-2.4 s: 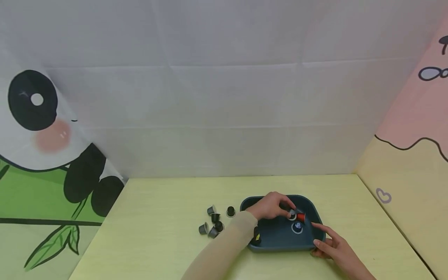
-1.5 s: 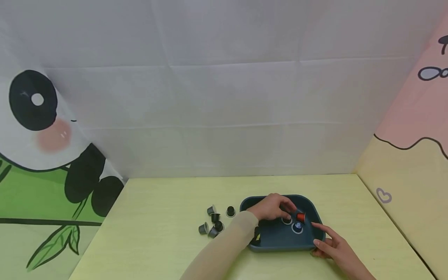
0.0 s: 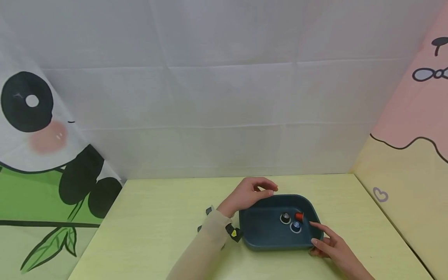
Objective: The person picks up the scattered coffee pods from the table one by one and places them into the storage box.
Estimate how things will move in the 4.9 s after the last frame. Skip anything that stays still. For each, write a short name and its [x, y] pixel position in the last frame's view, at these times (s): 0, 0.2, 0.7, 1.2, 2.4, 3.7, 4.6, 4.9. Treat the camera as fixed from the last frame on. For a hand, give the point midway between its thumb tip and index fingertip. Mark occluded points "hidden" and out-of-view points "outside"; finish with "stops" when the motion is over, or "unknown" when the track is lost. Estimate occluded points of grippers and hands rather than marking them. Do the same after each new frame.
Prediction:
left hand: [269, 190] [261, 190] [239, 197] [220, 212] [217, 241] [220, 251] [219, 246] [219, 239]

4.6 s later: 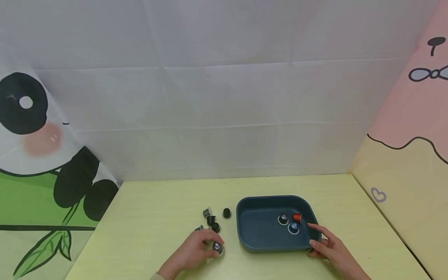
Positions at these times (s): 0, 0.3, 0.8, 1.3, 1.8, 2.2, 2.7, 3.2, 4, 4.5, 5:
gray coffee pod: [218, 248] [217, 242] [220, 229] [227, 217] [235, 206] [243, 201] [250, 193] [265, 192] [283, 198] [286, 205] [292, 213]
left hand: [216, 248] [215, 242] [218, 229] [226, 216] [234, 206] [240, 201] [248, 192] [262, 192] [279, 196] [280, 204] [285, 212]

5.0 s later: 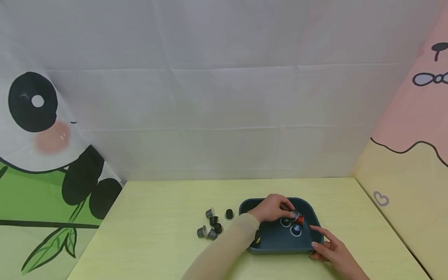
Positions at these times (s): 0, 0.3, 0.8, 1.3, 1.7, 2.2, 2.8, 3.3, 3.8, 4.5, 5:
left hand: [287, 213] [288, 215] [288, 214] [289, 206] [289, 199] [275, 186] [255, 189] [230, 196] [208, 210] [200, 224] [200, 228]

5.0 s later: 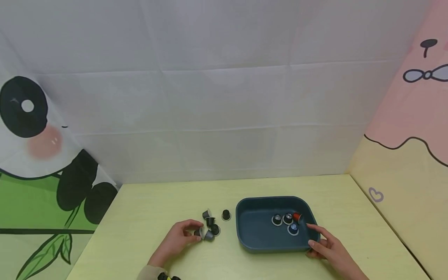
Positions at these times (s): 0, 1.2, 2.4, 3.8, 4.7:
gray coffee pod with silver lid: [199, 233] [203, 226] [235, 209] [288, 201] [286, 209]
left hand: [197, 231] [199, 225] [232, 208] [284, 200] [282, 208]

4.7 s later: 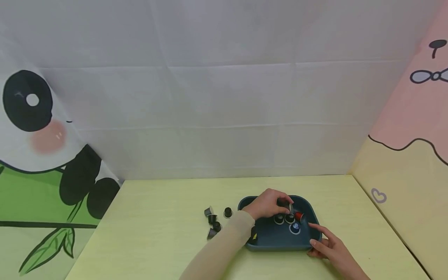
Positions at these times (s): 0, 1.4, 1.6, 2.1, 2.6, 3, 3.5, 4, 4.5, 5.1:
left hand: [284, 207] [280, 208] [280, 204] [267, 197] [243, 205] [220, 208] [207, 224] [207, 232] [207, 236] [208, 230]

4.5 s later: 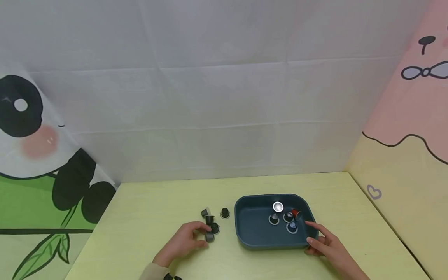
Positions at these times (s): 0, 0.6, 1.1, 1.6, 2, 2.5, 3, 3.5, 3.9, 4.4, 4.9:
gray coffee pod with silver lid: [209, 236] [210, 231] [212, 225] [217, 217] [228, 210] [249, 204] [272, 202] [285, 206] [293, 211] [297, 216] [296, 228]
left hand: [204, 237] [205, 231] [206, 224] [212, 217] [222, 211] [244, 205] [264, 202] [278, 206] [284, 210] [290, 215] [289, 227]

